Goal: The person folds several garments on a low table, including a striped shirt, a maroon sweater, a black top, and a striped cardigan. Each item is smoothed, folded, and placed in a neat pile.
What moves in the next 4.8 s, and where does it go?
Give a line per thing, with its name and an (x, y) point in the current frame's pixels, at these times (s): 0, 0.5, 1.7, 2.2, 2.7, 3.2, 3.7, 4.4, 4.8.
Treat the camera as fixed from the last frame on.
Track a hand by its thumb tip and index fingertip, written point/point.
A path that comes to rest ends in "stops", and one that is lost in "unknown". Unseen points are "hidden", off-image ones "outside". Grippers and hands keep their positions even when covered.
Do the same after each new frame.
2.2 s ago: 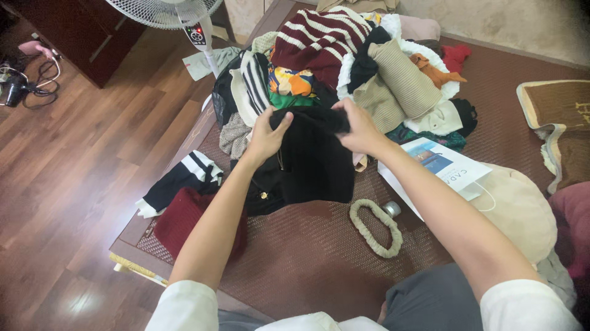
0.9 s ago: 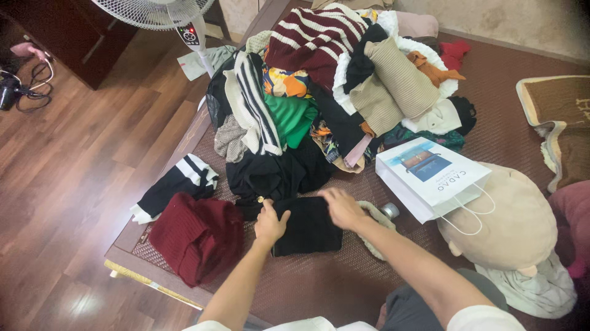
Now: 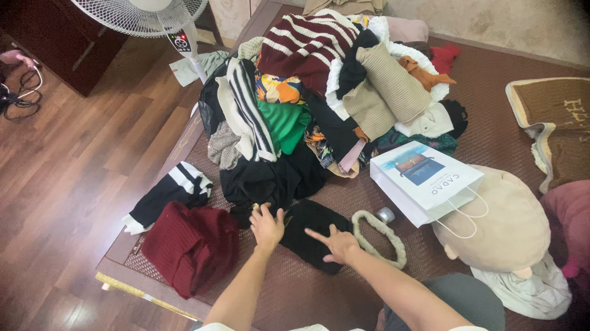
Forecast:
black folded garment: (315, 234) (360, 234) (361, 245) stops
black top with gold buckle: (263, 184) (263, 189) (258, 162) (291, 120) (272, 140) (247, 137) (253, 108) (271, 137) (284, 159)
left hand: (284, 213)/(268, 204) (275, 223)/(270, 209) (204, 52)/(212, 44) (215, 78)/(181, 33) (221, 19)/(185, 14) (200, 1)/(243, 14) (151, 11)/(172, 24) (195, 100)/(166, 33) (211, 152)/(217, 125)
right hand: (326, 261)/(309, 227) (346, 251)/(363, 220) (324, 127)/(309, 110) outside/(342, 5) (327, 92)/(347, 92) (308, 189)/(318, 167) (340, 86)/(341, 65) (362, 47)/(376, 29) (371, 84)/(376, 63)

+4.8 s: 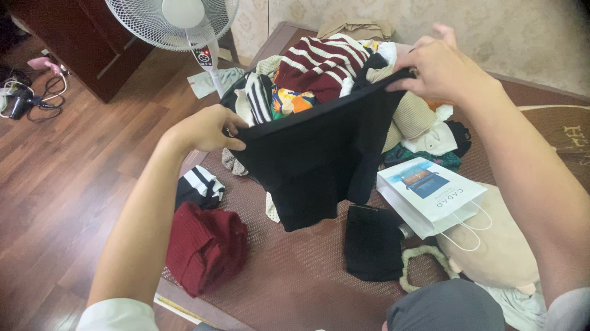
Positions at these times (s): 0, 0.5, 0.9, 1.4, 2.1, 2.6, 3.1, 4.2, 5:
black top with gold buckle: (318, 152) (315, 164) (317, 170) (319, 161) (301, 148) (316, 133) (307, 246) (306, 234) (300, 234)
left hand: (241, 149)/(247, 125) (237, 132)/(247, 121) (277, 117)/(276, 113) (314, 111)/(294, 109) (275, 93)/(256, 95) (276, 105)/(281, 87) (282, 272)/(291, 263) (299, 272)/(308, 264) (319, 255)/(297, 232)
right hand: (392, 94)/(396, 76) (410, 99)/(404, 92) (386, 87)/(371, 92) (323, 97)/(316, 66) (345, 101)/(340, 100) (349, 92)/(341, 86) (328, 258)/(324, 254) (320, 239)/(344, 236) (301, 227)/(305, 215)

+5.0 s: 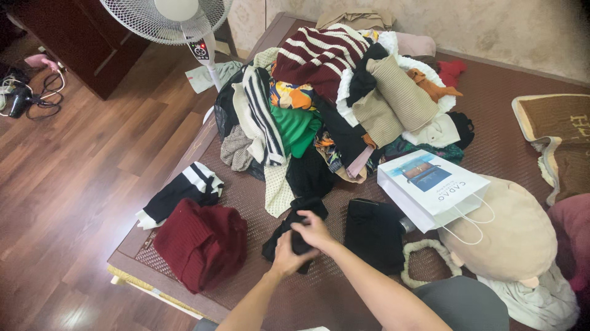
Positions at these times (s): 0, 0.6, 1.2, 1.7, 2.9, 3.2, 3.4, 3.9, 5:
black top with gold buckle: (295, 232) (305, 234) (264, 185) (170, 167) (175, 170) (178, 171) (178, 171) (188, 162) (199, 181)
left hand: (315, 253)/(292, 229) (303, 245)/(291, 240) (255, 177)/(244, 162) (179, 169)/(177, 170) (221, 161)/(207, 154) (211, 184)/(193, 169) (206, 180)/(194, 179) (216, 177)/(210, 172) (209, 203)/(195, 190)
right hand: (296, 225)/(301, 212) (316, 234)/(322, 233) (317, 199)/(316, 200) (324, 200)/(323, 202) (342, 185)/(342, 187) (335, 187)/(335, 189) (332, 192)/(332, 195) (327, 184)/(326, 186) (318, 161)/(316, 155)

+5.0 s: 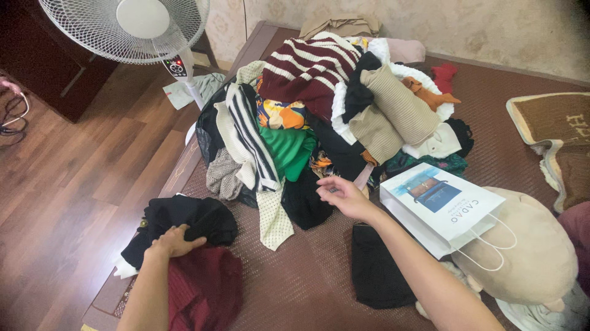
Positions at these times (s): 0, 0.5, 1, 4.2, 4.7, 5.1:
maroon and cream striped cardigan: (309, 72) (309, 72) (309, 72) (278, 59) (259, 102) (330, 163)
left hand: (202, 242)/(185, 227) (260, 213)/(258, 203) (292, 194)/(291, 189) outside outside (438, 169)/(440, 136)
right hand: (322, 193)/(319, 185) (332, 148)/(332, 134) (316, 133)/(317, 119) (497, 3)/outside (442, 63)/(407, 36) (355, 115)/(328, 90)

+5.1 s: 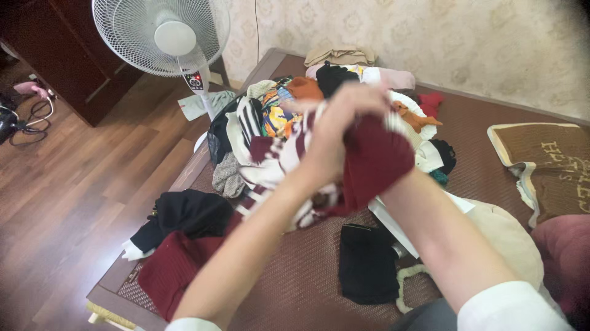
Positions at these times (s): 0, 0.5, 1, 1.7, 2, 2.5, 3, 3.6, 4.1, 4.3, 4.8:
maroon and cream striped cardigan: (318, 161) (301, 147) (313, 142) (279, 233) (307, 249) (306, 254) (300, 260) (299, 258) (292, 263) (295, 264) (298, 262)
left hand: (379, 142)/(377, 116) (285, 183)/(249, 167) (235, 171)/(233, 169) (203, 147)/(201, 161) (264, 180)/(248, 172) (280, 290)/(287, 256) (267, 269)/(270, 242) (183, 236)/(189, 241) (183, 227)/(156, 225) (178, 242)/(140, 251) (262, 261)/(270, 235)
right hand: (337, 118)/(317, 97) (330, 119)/(301, 69) (393, 35)/(369, 22) (389, 150)/(388, 113) (359, 181)/(351, 172) (348, 203)/(360, 190) (338, 217)/(358, 209) (409, 185)/(408, 178) (301, 269)/(289, 247) (307, 261)/(301, 234) (314, 240)/(321, 223)

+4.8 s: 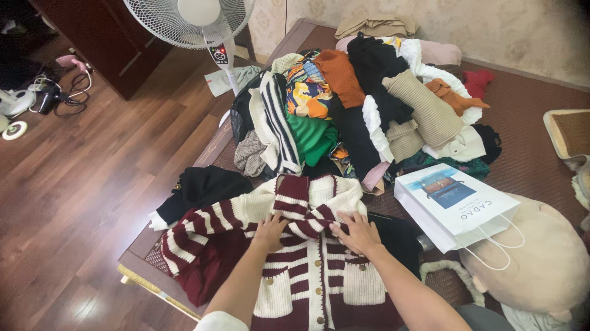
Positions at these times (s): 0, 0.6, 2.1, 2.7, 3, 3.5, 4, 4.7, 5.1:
maroon and cream striped cardigan: (313, 250) (309, 250) (309, 255) (314, 254) (315, 253) (313, 252) (313, 251) (302, 222) (308, 243)
left hand: (278, 246)/(287, 221) (267, 224)/(253, 212) (151, 232)/(132, 214) (305, 260)/(307, 257) (258, 215)/(244, 199) (263, 220)/(258, 213) (268, 205)/(268, 201) (235, 182)/(231, 155) (238, 228)/(243, 220)
right hand: (331, 229)/(339, 212) (348, 243)/(359, 202) (337, 235)/(346, 216) (348, 229)/(352, 212) (340, 226)/(357, 212) (359, 215)/(368, 201) (350, 218)/(349, 205) (364, 182)/(363, 169) (376, 237)/(356, 231)

